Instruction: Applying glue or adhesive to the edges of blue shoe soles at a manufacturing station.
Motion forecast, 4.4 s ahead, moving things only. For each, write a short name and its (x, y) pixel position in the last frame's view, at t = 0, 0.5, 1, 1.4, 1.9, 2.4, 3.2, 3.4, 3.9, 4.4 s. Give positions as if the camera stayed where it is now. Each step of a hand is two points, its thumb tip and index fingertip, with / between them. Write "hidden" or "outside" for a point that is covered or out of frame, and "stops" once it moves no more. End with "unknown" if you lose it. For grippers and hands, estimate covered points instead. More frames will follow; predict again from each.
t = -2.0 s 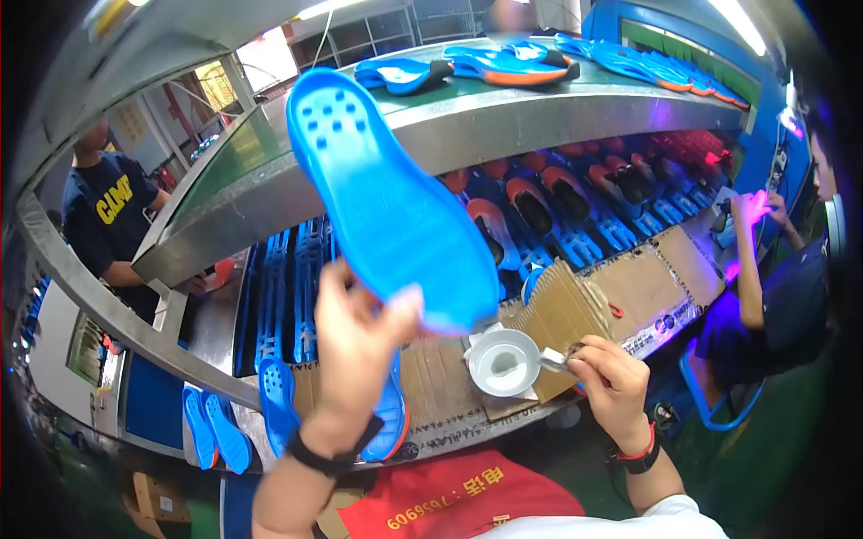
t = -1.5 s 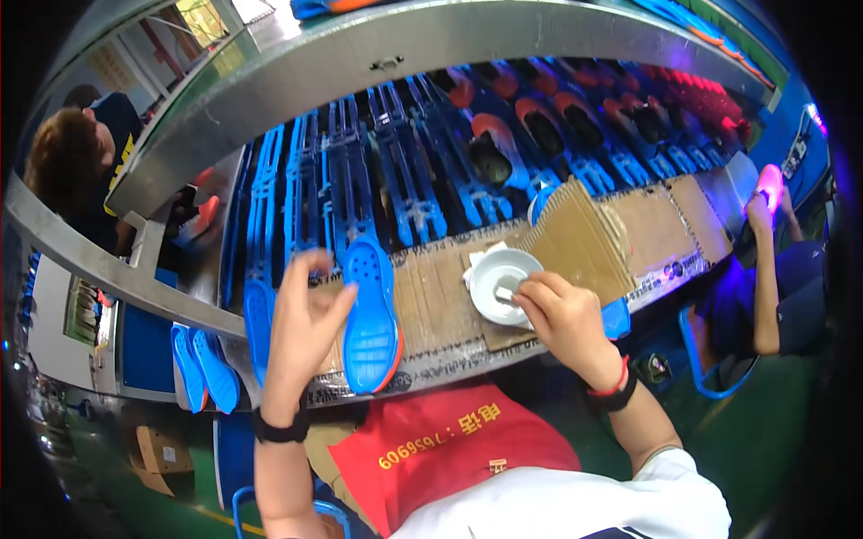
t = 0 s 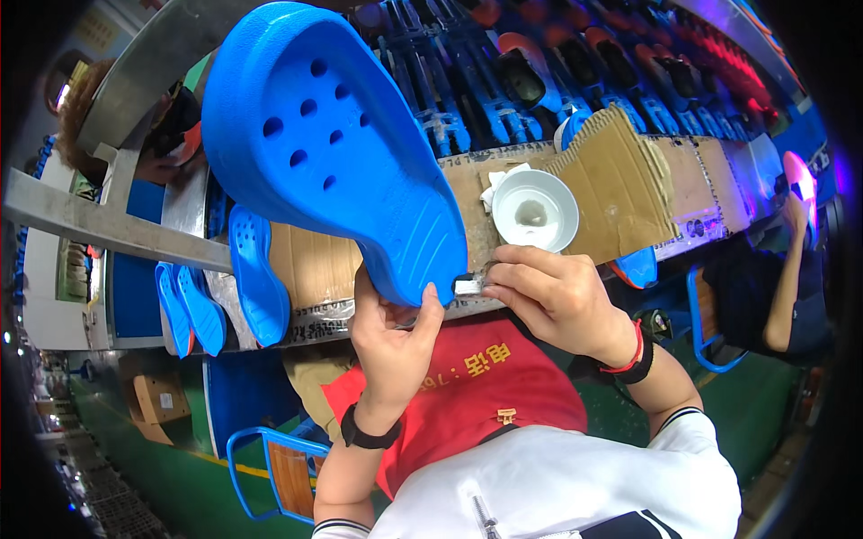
small glue brush: (472, 286) (469, 274) (563, 225) (564, 245) (537, 245) (528, 241) (526, 226) (527, 226) (473, 275) (479, 263)
blue shoe sole: (344, 162) (347, 163) (364, 108) outside outside stops
blue shoe sole: (201, 310) (201, 310) (201, 310) (201, 310) (201, 310) (183, 310) (341, 202) (344, 188) (347, 177) (346, 176)
left hand: (432, 289)/(388, 250) (430, 287)/(386, 250) (438, 249)/(354, 182) unknown
right hand: (496, 290)/(499, 276) (495, 279)/(496, 265) (591, 236)/(596, 225) (591, 247)/(598, 238) (563, 249)/(565, 239) (553, 244)/(554, 238) (538, 222)/(541, 218) (543, 224)/(546, 218) (497, 279)/(500, 264) (504, 266)/(508, 253)

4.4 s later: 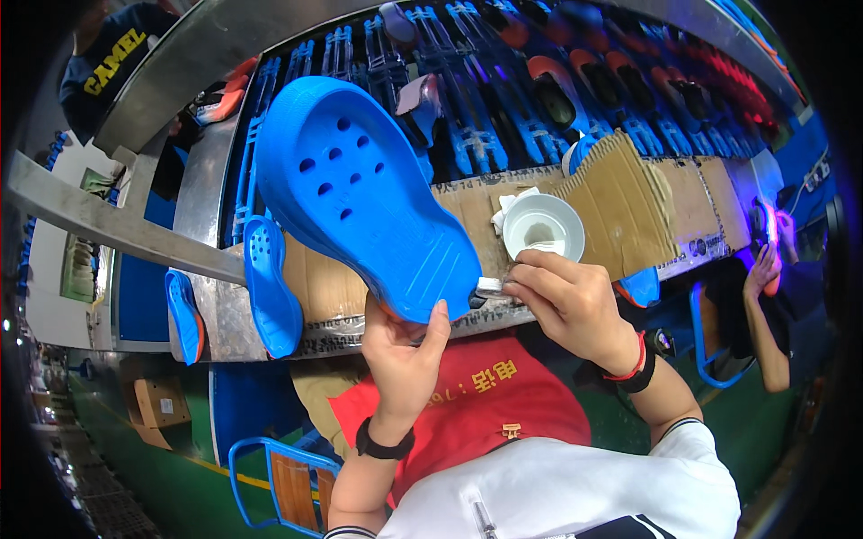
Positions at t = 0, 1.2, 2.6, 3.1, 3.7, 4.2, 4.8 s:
small glue brush: (492, 286) (537, 269) (469, 316) (483, 297) (585, 258) (598, 264) (571, 278)
blue shoe sole: (367, 199) outside stops
blue shoe sole: (271, 287) (272, 290) (357, 205) (382, 205) outside outside outside
left hand: (443, 303)/(408, 277) (275, 345)/(248, 332) (430, 322)/(404, 305) (439, 315)/(410, 299) outside outside (349, 27)/outside
right hand: (516, 288)/(520, 277) (558, 269)/(564, 259) (493, 322)/(494, 307) (507, 303)/(509, 290) (608, 267)/(617, 258) (616, 271)/(626, 262) (597, 279)/(601, 272)

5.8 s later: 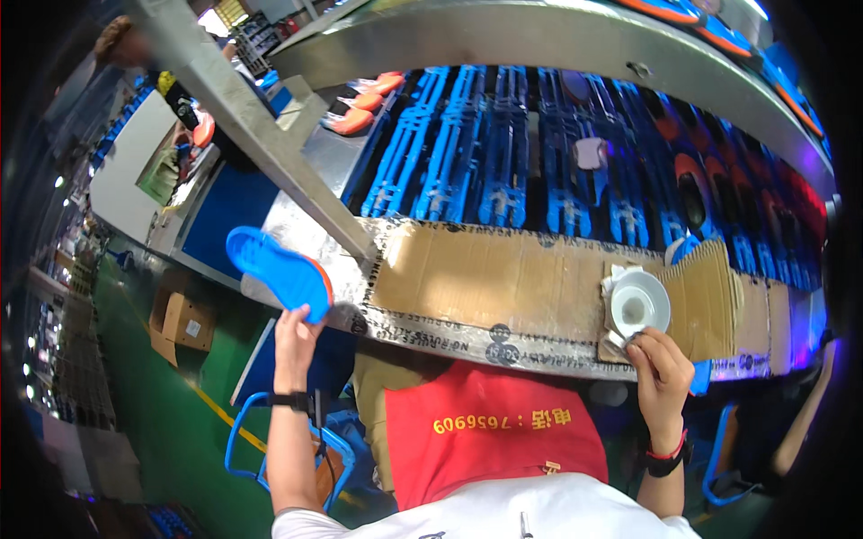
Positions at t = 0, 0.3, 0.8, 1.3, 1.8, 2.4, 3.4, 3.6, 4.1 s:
small glue brush: (618, 342) (587, 346) (556, 354) (554, 362) (564, 350) (688, 336) (742, 326) (726, 326) hidden
blue shoe sole: (280, 274) (393, 292) (494, 247) (515, 254) (523, 261) (619, 116) outside stops
left hand: (304, 309)/(303, 296) (432, 350)/(405, 312) (517, 350)/(490, 303) (523, 354)/(501, 310) (527, 350)/(510, 309) (653, 193)/(612, 134) (399, 309)/(392, 296) (373, 326)/(369, 316) (368, 348)/(367, 344)
right hand: (636, 347)/(641, 341) (606, 355)/(612, 348) (574, 366)/(582, 355) (572, 372)/(579, 361) (583, 360)/(588, 350) (698, 350)/(707, 345) (754, 335)/(753, 334) (736, 329)/(734, 330) (726, 317)/(724, 316)

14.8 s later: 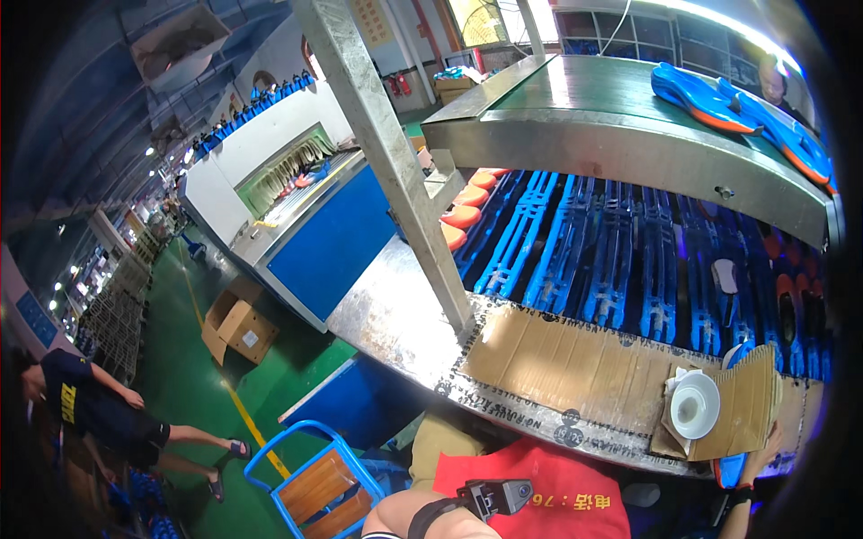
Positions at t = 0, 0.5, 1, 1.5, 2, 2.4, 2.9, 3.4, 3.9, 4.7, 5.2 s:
left hand: outside outside (476, 391)/(439, 374) (504, 395)/(452, 370) (510, 407)/(466, 378) (472, 392)/(478, 383) (479, 395)/(490, 387) (491, 401)/(500, 392) (495, 400)/(503, 393) (493, 393)/(506, 400) (493, 402)/(501, 424)

